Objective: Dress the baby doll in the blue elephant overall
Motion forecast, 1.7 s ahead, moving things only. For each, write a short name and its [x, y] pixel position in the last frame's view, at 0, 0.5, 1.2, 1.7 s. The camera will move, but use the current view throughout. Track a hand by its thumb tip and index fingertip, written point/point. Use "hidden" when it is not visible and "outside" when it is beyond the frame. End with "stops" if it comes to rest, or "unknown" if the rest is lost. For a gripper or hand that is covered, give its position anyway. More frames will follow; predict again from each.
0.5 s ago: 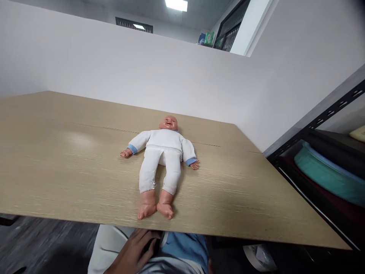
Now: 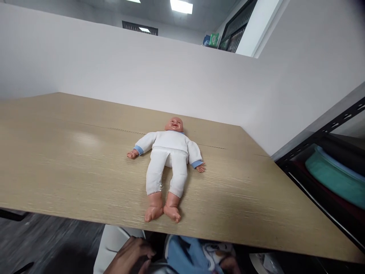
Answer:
blue elephant overall: [190, 245] [192, 233] [179, 141] [185, 148]
left hand: [145, 264]/[154, 261] [171, 216]/[185, 184] [179, 107]/[178, 109] [190, 105]/[184, 109]

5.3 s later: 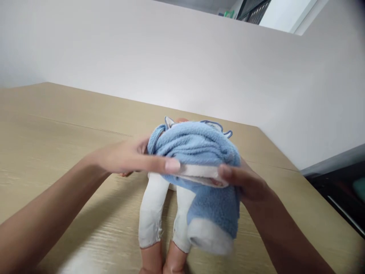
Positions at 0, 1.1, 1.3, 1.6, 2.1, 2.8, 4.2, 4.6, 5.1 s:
blue elephant overall: [197, 167] [175, 191] [175, 196] [165, 237] [154, 244] [160, 225] [184, 222] [183, 220] [183, 223]
left hand: [180, 165]/[180, 162] [165, 177]/[165, 172] [162, 181]/[161, 166] [152, 227]/[151, 200] [142, 234]/[142, 226] [138, 214]/[143, 197] [182, 221]/[193, 209] [184, 211]/[188, 213] [187, 211]/[192, 214]

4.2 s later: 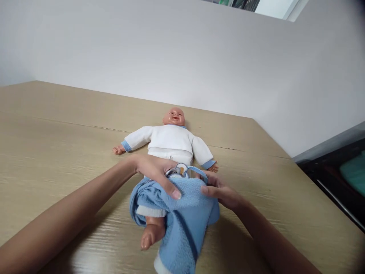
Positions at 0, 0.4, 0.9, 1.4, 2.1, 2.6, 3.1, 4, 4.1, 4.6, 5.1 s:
blue elephant overall: [180, 207] [178, 205] [179, 208] [179, 200] [177, 199] [177, 200] [172, 226] [177, 216] [177, 215] [171, 202] [169, 195]
left hand: [177, 205]/[188, 195] [178, 197]/[183, 199] [182, 196]/[187, 200] [168, 215]/[183, 205] [169, 209]/[187, 199] [176, 209]/[190, 199] [177, 217]/[179, 194] [178, 218]/[190, 191] [177, 213]/[187, 195] [162, 203]/[159, 187] [148, 191]/[147, 179]
right hand: [200, 192]/[195, 189] [205, 209]/[195, 204] [199, 203]/[192, 204] [198, 178]/[186, 178] [208, 205]/[183, 191] [189, 194]/[188, 177] [192, 230]/[191, 212] [200, 220]/[206, 202] [202, 214]/[205, 198] [203, 204]/[199, 192] [194, 179]/[187, 175]

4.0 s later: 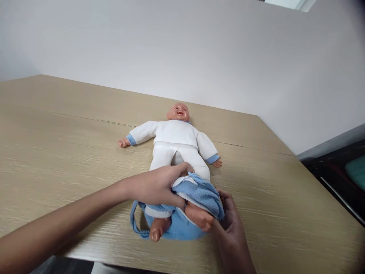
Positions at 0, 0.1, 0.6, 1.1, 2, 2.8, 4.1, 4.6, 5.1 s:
blue elephant overall: [182, 205] [182, 204] [177, 192] [174, 186] [174, 178] [173, 171] [173, 170] [170, 175] [170, 175]
left hand: [184, 206]/[195, 182] [182, 201]/[192, 186] [168, 192]/[165, 178] [154, 181]/[153, 171] [159, 157]/[166, 157] [157, 146]/[152, 148] [160, 140]/[158, 140] [156, 141]/[159, 146] [149, 150]/[152, 150]
right hand: [204, 209]/[210, 194] [206, 204]/[209, 190] [207, 195]/[203, 184] [198, 172]/[191, 168] [196, 167]/[189, 160] [196, 155]/[195, 153] [191, 146]/[191, 149] [195, 145]/[191, 145] [197, 155]/[191, 149]

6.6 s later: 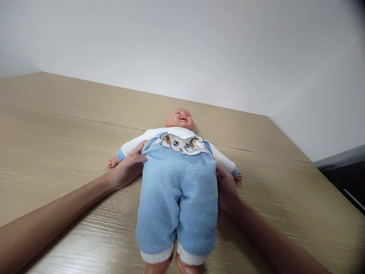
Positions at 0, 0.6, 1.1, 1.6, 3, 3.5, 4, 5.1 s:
left hand: [150, 157]/[155, 149] [154, 152]/[153, 148] [159, 141]/[158, 144] [154, 145]/[155, 147] [157, 147]/[151, 154] unknown
right hand: [208, 161]/[202, 171] [208, 167]/[208, 168] [205, 156]/[204, 157] [209, 152]/[200, 152] [208, 156]/[199, 151] [209, 155]/[200, 148] [207, 155]/[200, 146] [200, 150]/[199, 152]

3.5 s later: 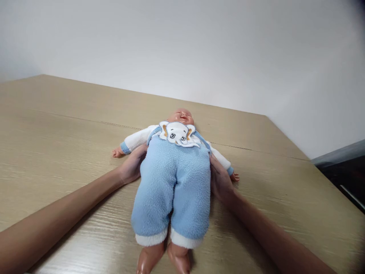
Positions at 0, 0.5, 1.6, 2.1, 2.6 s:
right hand: [207, 151]/[198, 146] [206, 152]/[198, 144] [199, 147]/[198, 150] [176, 118]/[177, 117] [142, 140]/[139, 139]

